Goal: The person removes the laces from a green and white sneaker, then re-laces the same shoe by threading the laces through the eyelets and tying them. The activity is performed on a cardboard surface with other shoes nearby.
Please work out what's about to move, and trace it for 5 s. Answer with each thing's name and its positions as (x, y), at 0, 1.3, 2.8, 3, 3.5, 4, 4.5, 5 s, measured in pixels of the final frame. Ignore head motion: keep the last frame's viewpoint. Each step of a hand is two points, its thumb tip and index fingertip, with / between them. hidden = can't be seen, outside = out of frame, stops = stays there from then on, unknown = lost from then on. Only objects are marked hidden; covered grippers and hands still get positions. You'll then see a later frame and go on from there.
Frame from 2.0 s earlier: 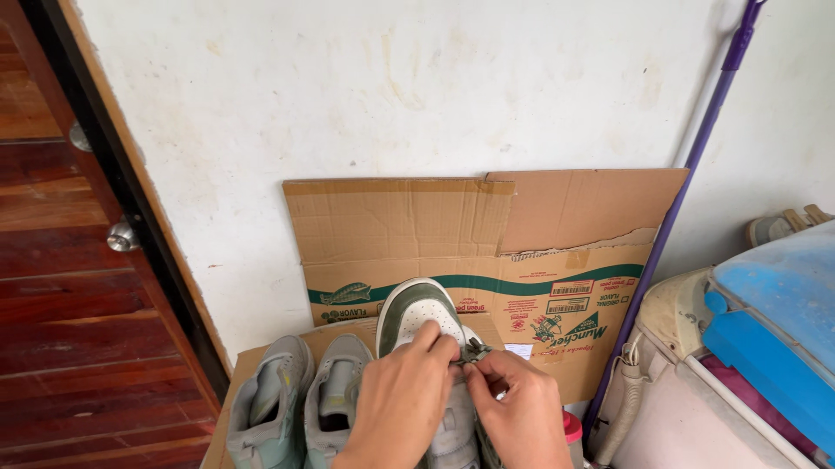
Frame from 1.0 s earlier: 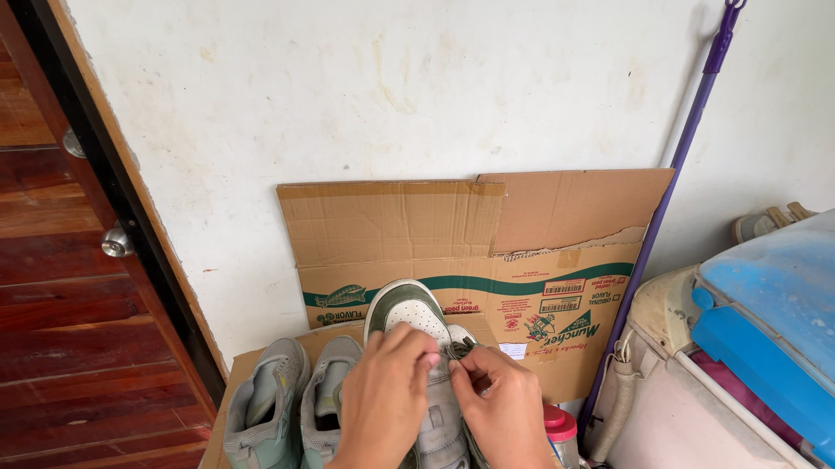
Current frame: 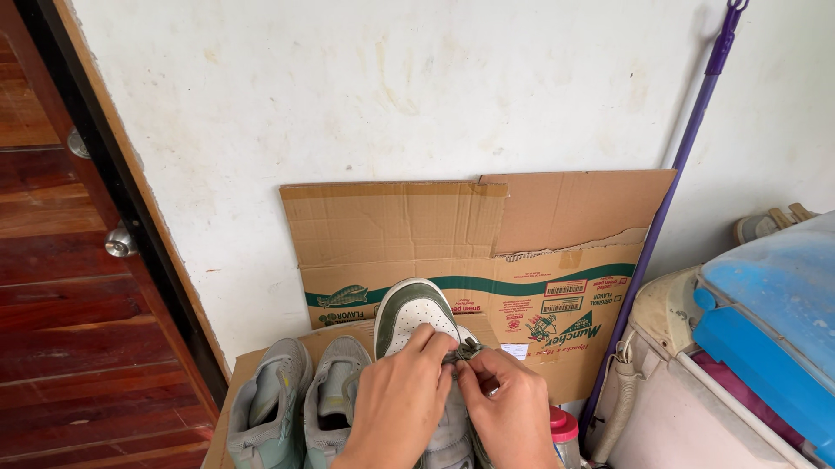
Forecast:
olive green shoelace: (454, 356) hidden (361, 351) (391, 373) (379, 377) (392, 400) (393, 383) (286, 254)
left hand: (445, 371)/(443, 356) (437, 386)/(431, 378) (338, 314)/(355, 308) (418, 370)/(384, 329) (393, 330)/(396, 334) (404, 359)/(363, 336) (410, 327)/(405, 325) (252, 185)/(284, 211)
right hand: (461, 368)/(470, 371) (476, 364)/(483, 372) (444, 395)/(430, 349) (438, 397)/(421, 348) (437, 397)/(414, 353) (445, 387)/(426, 342) (438, 388)/(419, 345) (442, 382)/(422, 343)

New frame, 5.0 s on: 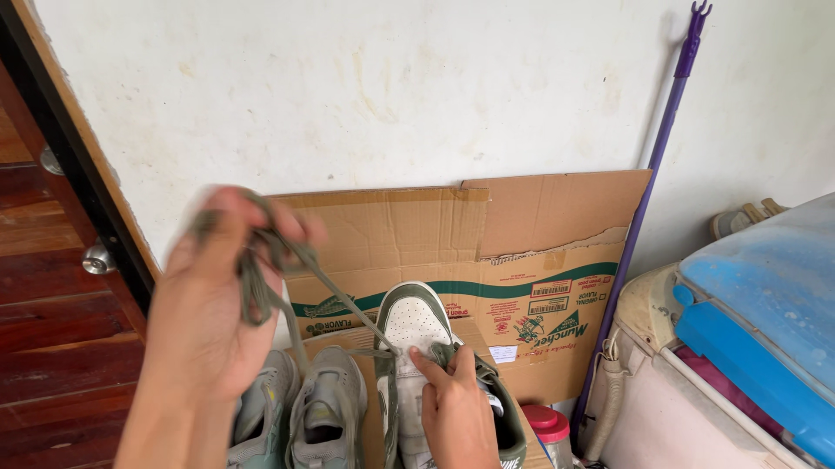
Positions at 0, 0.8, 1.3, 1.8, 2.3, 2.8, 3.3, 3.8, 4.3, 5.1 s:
green and white sneaker: (415, 380) (415, 377) (406, 376) (394, 380) (387, 377) (398, 387) (406, 417) (411, 424) stops
olive green shoelace: (271, 267) (387, 356) (351, 370) (384, 355) (380, 372) (333, 329) (334, 323) (340, 305) (402, 379) (398, 419)
left hand: (236, 201)/(268, 226) (398, 327)/(394, 324) (347, 314)/(345, 326) (379, 362)/(367, 362) (397, 364)/(401, 352) (346, 304)/(353, 325) (352, 296)/(357, 313) (318, 254)/(329, 265) (358, 363)/(357, 369) (350, 356)/(351, 366)
right hand: (435, 387)/(414, 349) (425, 384)/(407, 349) (415, 385)/(399, 349) (403, 393)/(389, 355) (402, 389)/(400, 371) (419, 358)/(400, 341) (415, 398)/(392, 369) (360, 449)/(346, 443) (479, 314)/(464, 311) (481, 355)/(473, 339)

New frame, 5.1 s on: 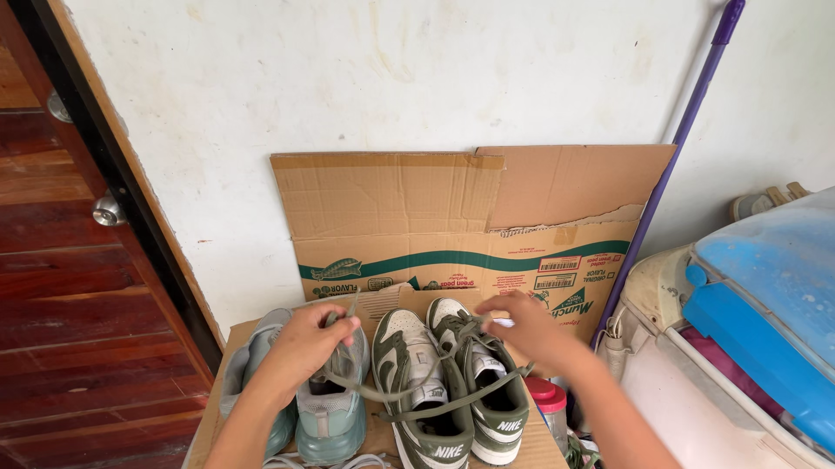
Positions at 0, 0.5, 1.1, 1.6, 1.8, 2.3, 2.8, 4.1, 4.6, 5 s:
olive green shoelace: (398, 388) (367, 381) (386, 386) (436, 347) (433, 325) (433, 320) (432, 330) (392, 348) (393, 307) (380, 288)
left hand: (352, 323)/(352, 334) (345, 290)/(336, 291) (359, 294)/(362, 253) (410, 386)/(429, 368) (371, 310)/(392, 307) (379, 297)/(413, 303) (379, 293)/(386, 303) (257, 245)/(277, 239) (389, 275)/(396, 243) (408, 238)/(411, 262)
right hand: (486, 330)/(478, 313) (399, 435)/(393, 410) (445, 312)/(427, 295) (463, 261)/(446, 268) (430, 289)/(414, 306) (439, 301)/(411, 310) (439, 295)/(426, 295) (503, 273)/(477, 255) (412, 246)/(398, 260) (392, 301)/(396, 313)

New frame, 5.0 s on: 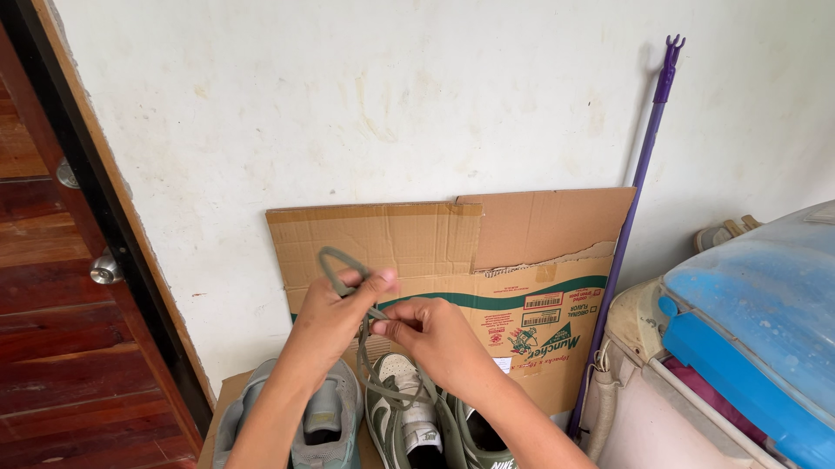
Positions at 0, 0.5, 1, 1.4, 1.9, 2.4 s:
green and white sneaker: (407, 417) (407, 417) (407, 417) (407, 417) (415, 407) (398, 389)
olive green shoelace: (368, 315) (361, 307) (408, 292) (399, 314) (459, 373) (419, 456)
left hand: (389, 271)/(394, 292) (325, 243)/(321, 277) (385, 331)/(337, 293) (374, 320)/(377, 307) (414, 431)/(410, 371) (379, 373)/(376, 359)
right hand: (379, 326)/(383, 338) (396, 349)/(398, 367) (437, 271)/(417, 289) (441, 318)/(438, 314) (459, 396)/(454, 403) outside

